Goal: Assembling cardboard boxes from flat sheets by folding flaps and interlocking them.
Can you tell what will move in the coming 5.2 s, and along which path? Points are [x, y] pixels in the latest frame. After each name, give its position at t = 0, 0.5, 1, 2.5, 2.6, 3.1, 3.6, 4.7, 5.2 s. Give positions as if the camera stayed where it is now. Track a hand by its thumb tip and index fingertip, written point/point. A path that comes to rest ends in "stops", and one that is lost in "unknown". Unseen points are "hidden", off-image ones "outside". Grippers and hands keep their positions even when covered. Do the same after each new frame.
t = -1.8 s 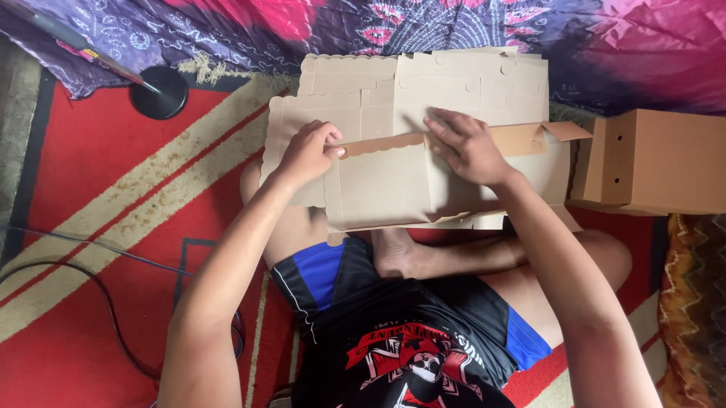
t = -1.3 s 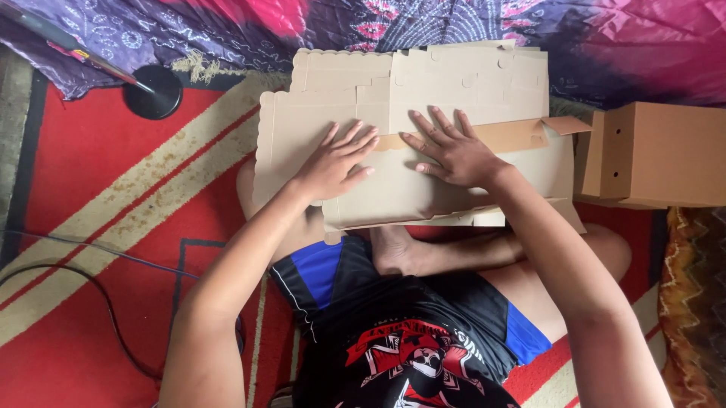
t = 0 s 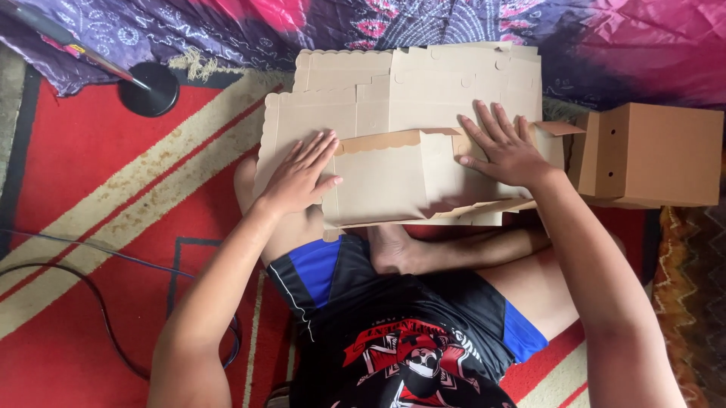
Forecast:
cardboard box blank with scalloped lid: [439, 176] [437, 176] [443, 177] [409, 157] [409, 157] [403, 157] [403, 158] [399, 192] [404, 197]
left hand: [339, 182]/[337, 142] [339, 195]/[318, 168] [344, 199]/[327, 169] [384, 204]/[380, 193] [382, 206]/[377, 201] [377, 212]/[373, 206] [403, 215]/[386, 177] [393, 253]/[393, 248] [373, 144]/[374, 163]
right hand: [458, 161]/[461, 119] [455, 186]/[453, 141] [436, 227]/[436, 220] [507, 203]/[523, 192] [506, 203]/[523, 192] [506, 203]/[520, 192] [504, 201]/[515, 191] [511, 203]/[550, 186] [451, 200]/[463, 180]

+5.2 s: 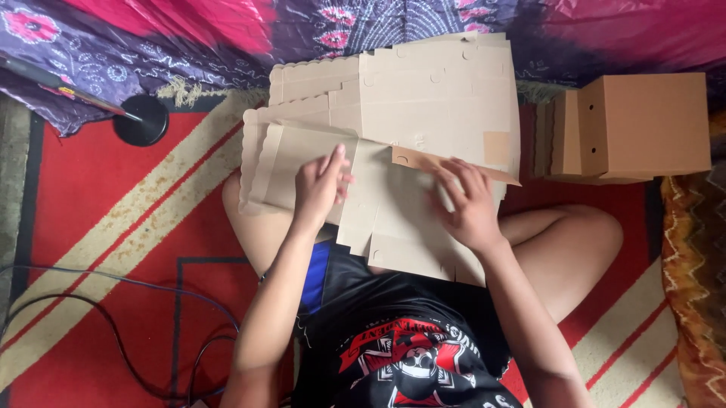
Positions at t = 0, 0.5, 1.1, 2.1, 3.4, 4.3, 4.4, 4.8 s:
cardboard box blank with scalloped lid: [380, 195] [373, 197] [369, 142] [382, 167] [385, 167] [383, 166] [383, 163] [384, 155]
left hand: [341, 146]/[348, 165] [368, 136]/[367, 143] [408, 152]/[410, 150] [442, 192]/[441, 187] [446, 183]/[445, 178] [436, 180]/[440, 178] [439, 176]/[443, 175] [443, 166]/[437, 171]
right hand: [428, 193]/[436, 171] [412, 162]/[411, 162] [453, 153]/[453, 161] [456, 177]/[453, 180] [455, 180]/[456, 181] [445, 189]/[446, 180] [447, 189]/[446, 176] [450, 205]/[443, 185]

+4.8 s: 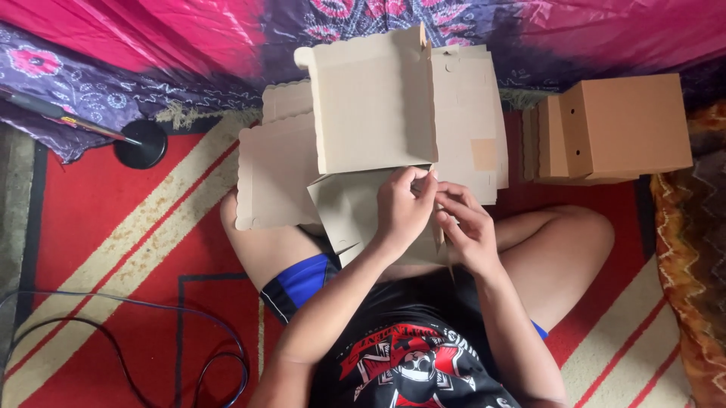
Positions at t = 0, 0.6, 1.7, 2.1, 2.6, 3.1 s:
cardboard box blank with scalloped lid: [374, 168] [461, 182] [360, 197] [376, 202] stops
left hand: [432, 176]/[427, 181] [418, 232]/[428, 238] [422, 204]/[416, 208] [438, 216]/[435, 220] [422, 205]/[420, 209] [426, 205]/[425, 207]
right hand: [441, 213]/[432, 194] [447, 231]/[447, 224] [453, 204]/[449, 180] [447, 197]/[447, 187] [448, 204]/[458, 183] [433, 216]/[445, 187]

